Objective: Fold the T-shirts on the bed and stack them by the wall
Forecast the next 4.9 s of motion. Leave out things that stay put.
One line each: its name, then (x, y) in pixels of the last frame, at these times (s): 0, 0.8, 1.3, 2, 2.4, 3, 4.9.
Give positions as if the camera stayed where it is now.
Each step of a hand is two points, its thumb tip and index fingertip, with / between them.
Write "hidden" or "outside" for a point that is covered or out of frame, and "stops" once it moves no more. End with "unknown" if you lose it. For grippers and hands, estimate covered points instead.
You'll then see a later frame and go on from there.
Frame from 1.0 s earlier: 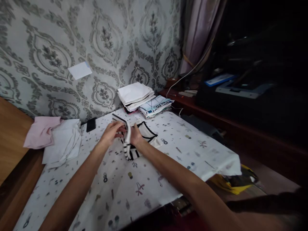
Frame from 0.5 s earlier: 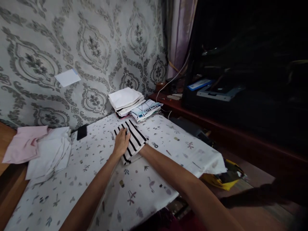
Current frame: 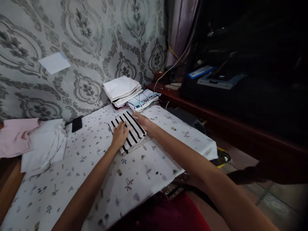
black-and-white striped T-shirt: (129, 132) (125, 132) (127, 134) (127, 135) (130, 134) (120, 141) (117, 83)
left hand: (128, 127)/(126, 122) (124, 154)/(128, 143) (113, 122)/(115, 119) (115, 120)/(114, 120) (128, 154)/(125, 140) (108, 144)/(109, 142) (108, 89)/(105, 86)

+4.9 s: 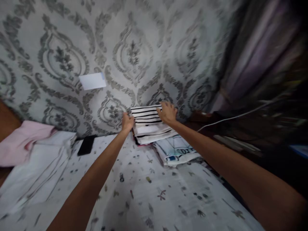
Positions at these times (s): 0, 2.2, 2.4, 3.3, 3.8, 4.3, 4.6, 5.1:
pink cartoon-print T-shirt: (23, 142) (118, 229) (112, 223) (122, 195) (123, 193) (108, 208) outside (115, 219)
left hand: (135, 117)/(132, 112) (51, 209)/(57, 200) outside/(61, 218) outside outside outside outside outside
right hand: (157, 108)/(159, 103) outside/(97, 228) outside outside/(149, 228) outside outside outside/(118, 217) (130, 228)/(128, 230)

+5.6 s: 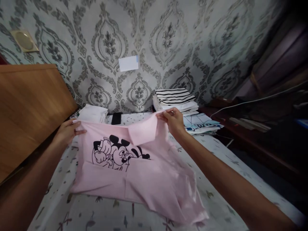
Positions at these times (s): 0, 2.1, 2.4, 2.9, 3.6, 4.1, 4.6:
pink cartoon-print T-shirt: (135, 164) (134, 161) (132, 157) (132, 160) (135, 180) (135, 180) (131, 182)
left hand: (84, 122)/(80, 124) (94, 133)/(92, 134) (96, 142)/(96, 140) (98, 174)/(100, 168) (81, 199)/(80, 204) (90, 211)/(102, 200) unknown
right hand: (161, 112)/(166, 113) (151, 126)/(148, 123) (160, 144)/(157, 142) (159, 184)/(158, 189) outside (189, 221)/(187, 217) (193, 209)/(197, 211)

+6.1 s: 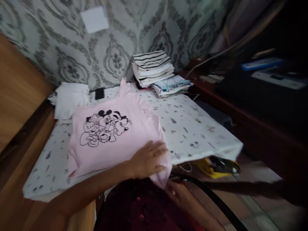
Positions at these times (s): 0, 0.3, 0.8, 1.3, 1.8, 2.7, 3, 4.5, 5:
left hand: (167, 170)/(170, 153) (122, 153)/(125, 140) (70, 146)/(69, 147) (77, 122)/(76, 122) (74, 120)/(75, 123) (78, 146)/(76, 139) (74, 148)/(73, 141) (109, 107)/(110, 104) (97, 105)/(99, 102)

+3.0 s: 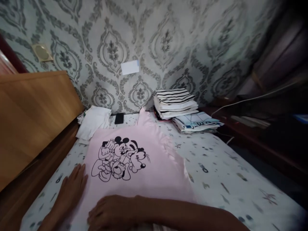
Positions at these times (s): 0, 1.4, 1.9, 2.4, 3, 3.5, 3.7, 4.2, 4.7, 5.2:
pink cartoon-print T-shirt: (134, 166) (134, 160) (134, 161) (133, 163) (131, 164) (128, 176) (129, 177) (132, 177) (133, 175) (133, 174)
left hand: (83, 176)/(84, 166) (126, 134)/(127, 131) (115, 131)/(117, 127) (107, 129)/(108, 130) (99, 133)/(100, 135) (97, 153)/(98, 154) (98, 153)/(98, 156) (97, 138)/(98, 139) (94, 137)/(93, 139) (91, 130)/(89, 131)

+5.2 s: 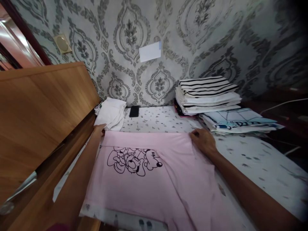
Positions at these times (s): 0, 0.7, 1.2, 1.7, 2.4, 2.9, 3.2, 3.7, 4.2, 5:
pink cartoon-print T-shirt: (147, 171) (145, 174) (144, 174) (144, 177) (150, 178) (154, 183) (152, 181) (151, 181) (151, 179) (150, 178)
left hand: (106, 122)/(104, 123) (106, 129)/(106, 123) (115, 141)/(114, 133) (186, 186)/(196, 181) (161, 211)/(170, 215) (150, 158)/(144, 159) (151, 159)/(145, 159) (146, 154)/(141, 154) (143, 146)/(142, 143) (141, 140)/(138, 143)
right hand: (189, 133)/(190, 136) (190, 134)/(190, 135) (192, 134)/(190, 135) (186, 148)/(180, 145) (188, 152)/(185, 152) (193, 150)/(182, 152) (186, 159)/(179, 146) (186, 158)/(179, 149) (188, 156)/(179, 146) (185, 154)/(178, 145)

